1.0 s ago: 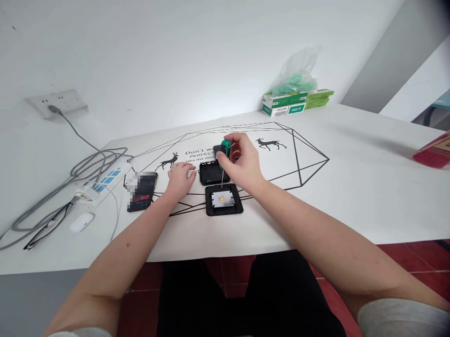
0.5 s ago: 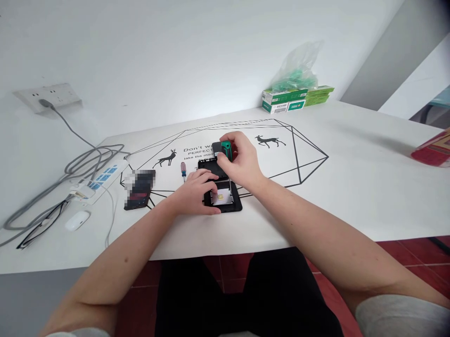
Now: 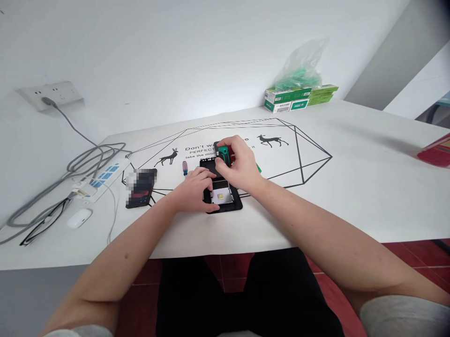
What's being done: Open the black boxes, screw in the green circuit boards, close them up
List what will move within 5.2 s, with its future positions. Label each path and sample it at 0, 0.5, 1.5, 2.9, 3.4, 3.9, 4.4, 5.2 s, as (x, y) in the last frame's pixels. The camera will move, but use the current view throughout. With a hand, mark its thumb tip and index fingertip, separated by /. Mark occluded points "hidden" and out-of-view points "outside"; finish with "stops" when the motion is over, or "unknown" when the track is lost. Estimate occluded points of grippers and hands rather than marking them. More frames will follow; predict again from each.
right hand: (220, 160)/(217, 150) (219, 160)/(218, 149) (229, 147)/(222, 153) (227, 151)/(226, 152) (223, 151)/(214, 150) (222, 155)/(228, 149) (221, 153)/(215, 150) (219, 155)/(225, 146)

